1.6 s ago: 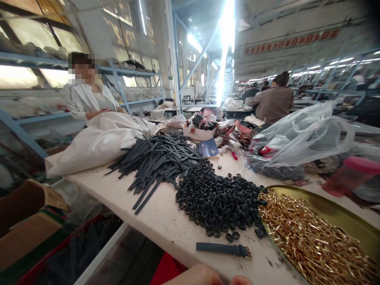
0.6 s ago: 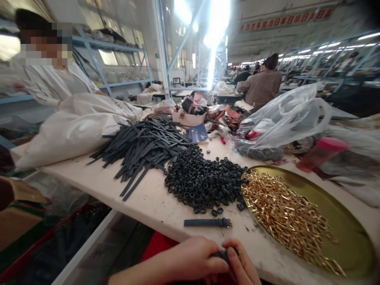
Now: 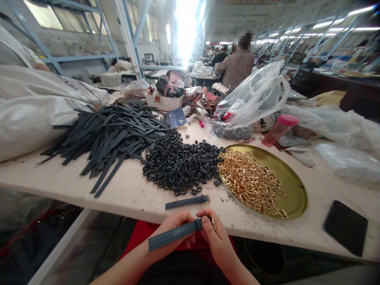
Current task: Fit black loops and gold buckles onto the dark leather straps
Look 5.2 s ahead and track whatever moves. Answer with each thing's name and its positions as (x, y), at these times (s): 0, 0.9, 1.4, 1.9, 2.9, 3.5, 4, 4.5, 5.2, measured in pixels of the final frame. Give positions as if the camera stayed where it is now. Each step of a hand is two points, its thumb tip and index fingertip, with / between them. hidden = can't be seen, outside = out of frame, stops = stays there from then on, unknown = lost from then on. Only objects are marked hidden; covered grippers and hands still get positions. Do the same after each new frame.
bunch of dark leather straps: (110, 136) (110, 136) (110, 136) (106, 156) (94, 175) (91, 168) (96, 154) (101, 155) (93, 161)
left hand: (201, 224)/(195, 232) (112, 167)/(107, 162) (115, 171)/(112, 163) (101, 146)/(86, 147) (86, 168)/(91, 167) (84, 181)/(86, 168) (92, 165)/(74, 146) (94, 158)/(86, 143) (69, 140)/(61, 138)

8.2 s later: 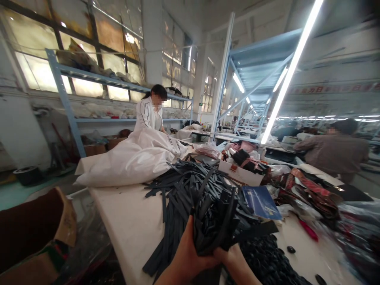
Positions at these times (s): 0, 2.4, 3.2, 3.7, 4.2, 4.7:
bunch of dark leather straps: (211, 226) (177, 218) (208, 214) (216, 198) (218, 197) (221, 197)
left hand: (217, 256)/(193, 210) (194, 243)/(200, 234) (200, 216)/(201, 208) (214, 194)/(207, 192) (216, 192)/(210, 191) (222, 183)/(215, 183)
right hand: (211, 246)/(208, 233) outside (226, 216)/(228, 206) (221, 190)/(229, 191) (218, 189)/(227, 190) (219, 182)/(218, 193)

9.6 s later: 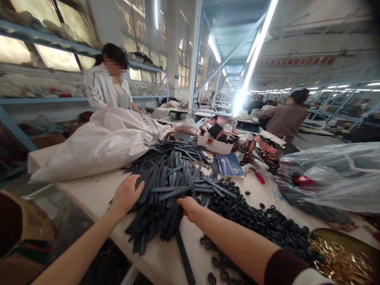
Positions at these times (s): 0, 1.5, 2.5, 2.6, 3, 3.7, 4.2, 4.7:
bunch of dark leather straps: (160, 202) (192, 209) stops
left hand: (144, 183)/(142, 177) outside outside outside outside outside outside outside
right hand: (176, 194)/(176, 198) outside outside outside outside outside outside outside

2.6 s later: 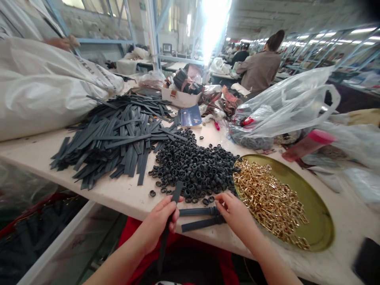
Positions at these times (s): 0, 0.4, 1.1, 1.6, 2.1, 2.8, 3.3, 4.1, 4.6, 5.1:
dark leather strap: (169, 222) (193, 218) (202, 218) (205, 207) (214, 217) (200, 195) (198, 201) (199, 216) (195, 220) (197, 221)
small black loop: (217, 201) (214, 197) (212, 214) hidden hidden hidden hidden hidden hidden hidden
gold buckle: hidden hidden hidden hidden (243, 178) (210, 196) (207, 207) (209, 222) (200, 217) (196, 220)
left hand: (179, 202)/(182, 200) (197, 215)/(198, 222) (202, 221)/(203, 230) (205, 210)/(203, 222) (214, 219)/(209, 231) (210, 198)/(207, 202) (202, 206)/(200, 211) (205, 226)/(208, 228) (202, 223)/(204, 228) (200, 223)/(198, 230)
right hand: (216, 203)/(214, 204) (214, 199)/(213, 197) (215, 212)/(209, 208) (237, 195)/(234, 195) (244, 181)/(246, 180) (212, 199)/(210, 205) (208, 215)/(200, 198) (206, 225)/(202, 208) (202, 215)/(199, 213) (205, 216)/(202, 224)

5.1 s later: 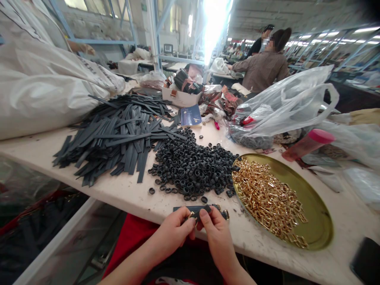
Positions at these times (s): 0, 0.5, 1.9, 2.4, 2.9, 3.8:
dark leather strap: (194, 217) (195, 228) (194, 218) (193, 222) (191, 222) (207, 249)
gold buckle: (192, 215) (193, 226) hidden (194, 221) (197, 219) hidden
left hand: (196, 218)/(194, 225) (193, 231)/(192, 240) (196, 221)/(195, 229) (192, 226)/(197, 218) (194, 223)/(191, 220) (208, 263)/(206, 246)
right hand: (201, 211)/(199, 220) (197, 229)/(199, 231) (205, 214)/(206, 211) (204, 218)/(199, 220) (199, 218)/(201, 224) (199, 253)/(199, 253)

